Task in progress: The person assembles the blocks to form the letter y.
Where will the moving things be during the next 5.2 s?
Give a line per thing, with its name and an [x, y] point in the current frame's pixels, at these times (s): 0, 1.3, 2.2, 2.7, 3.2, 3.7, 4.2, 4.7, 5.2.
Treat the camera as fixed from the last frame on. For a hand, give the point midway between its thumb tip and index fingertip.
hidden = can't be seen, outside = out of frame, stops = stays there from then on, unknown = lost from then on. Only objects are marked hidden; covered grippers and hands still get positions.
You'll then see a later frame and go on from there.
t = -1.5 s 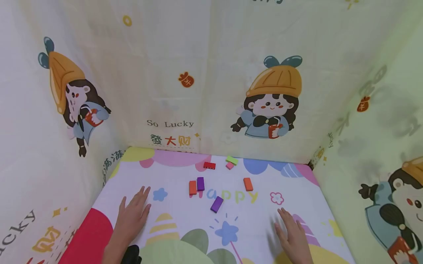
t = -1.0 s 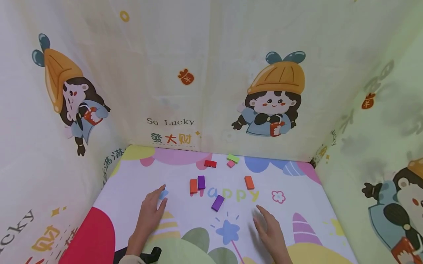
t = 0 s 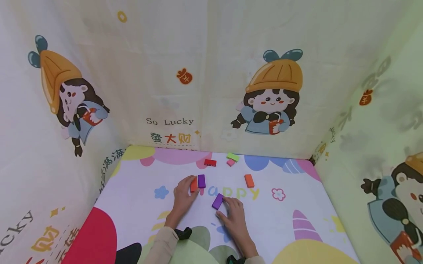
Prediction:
purple block: [202, 181] [207, 180] [213, 181] [213, 180] [211, 177] [211, 175] stops
purple block: [217, 201] [216, 195] [218, 194] [218, 193] [216, 189] [215, 187] stops
orange block: [194, 185] [194, 185] [194, 185] [194, 185] [189, 181] [185, 179] stops
left hand: [197, 185] [207, 181] [213, 182] [213, 183] [211, 179] [210, 177] stops
right hand: [220, 207] [217, 199] [220, 197] [220, 196] [218, 192] [215, 190] stops

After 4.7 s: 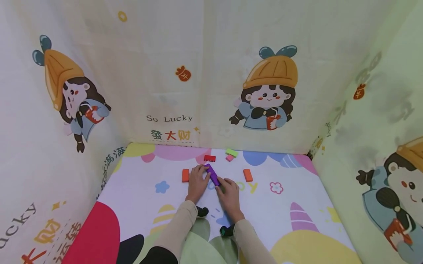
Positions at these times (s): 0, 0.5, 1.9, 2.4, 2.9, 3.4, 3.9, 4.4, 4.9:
right hand: [215, 183] [214, 182] [214, 181] [216, 179] [227, 167] [229, 160] [229, 159] [229, 160] [227, 163]

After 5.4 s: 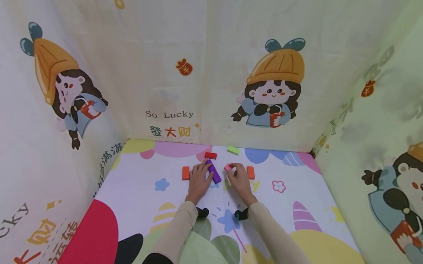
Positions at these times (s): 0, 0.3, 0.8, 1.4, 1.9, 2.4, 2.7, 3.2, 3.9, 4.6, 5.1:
small pink block: [227, 168] [227, 174] [223, 184] stops
orange block: [251, 172] [251, 172] [251, 172] [251, 172] [251, 172] [251, 172] [251, 172] [251, 172] [249, 173] [237, 173] [227, 173]
right hand: [228, 169] [228, 176] [223, 185] [222, 187] [221, 187] [221, 187] [223, 185] [238, 177] [248, 174] [235, 175] [227, 176]

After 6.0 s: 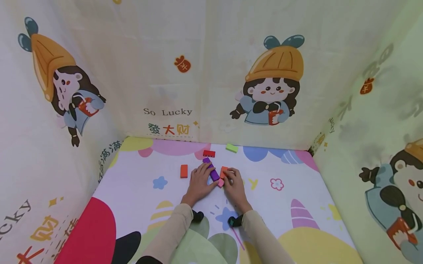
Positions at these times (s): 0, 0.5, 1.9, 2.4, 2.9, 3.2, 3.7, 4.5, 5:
light green block: [231, 147] [231, 147] [231, 147] [231, 147] [231, 148] [231, 148] [229, 151] [226, 158] [225, 157]
right hand: [224, 175] [224, 175] [229, 169] [233, 157] [235, 151] [234, 152] [233, 157] [228, 162] [227, 158]

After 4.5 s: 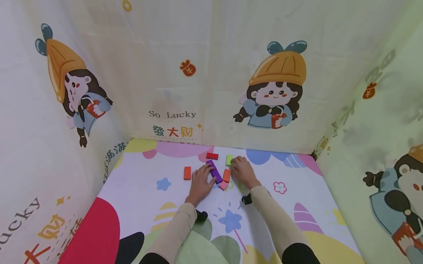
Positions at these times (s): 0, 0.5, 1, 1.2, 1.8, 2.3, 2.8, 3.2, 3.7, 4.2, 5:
left hand: [215, 174] [215, 174] [215, 174] [215, 174] [214, 174] [214, 173] [214, 173] [214, 173] [211, 169] [210, 155] [210, 156]

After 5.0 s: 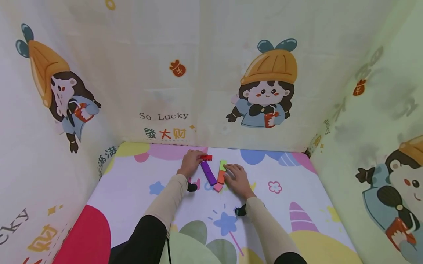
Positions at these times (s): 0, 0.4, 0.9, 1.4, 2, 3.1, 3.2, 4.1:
red block: [206, 158] [204, 157] [203, 159] [203, 177] [206, 191] [212, 194] [212, 194] [216, 192]
left hand: [204, 158] [202, 157] [199, 161] [199, 181] [202, 195] [211, 200] [212, 200] [215, 190]

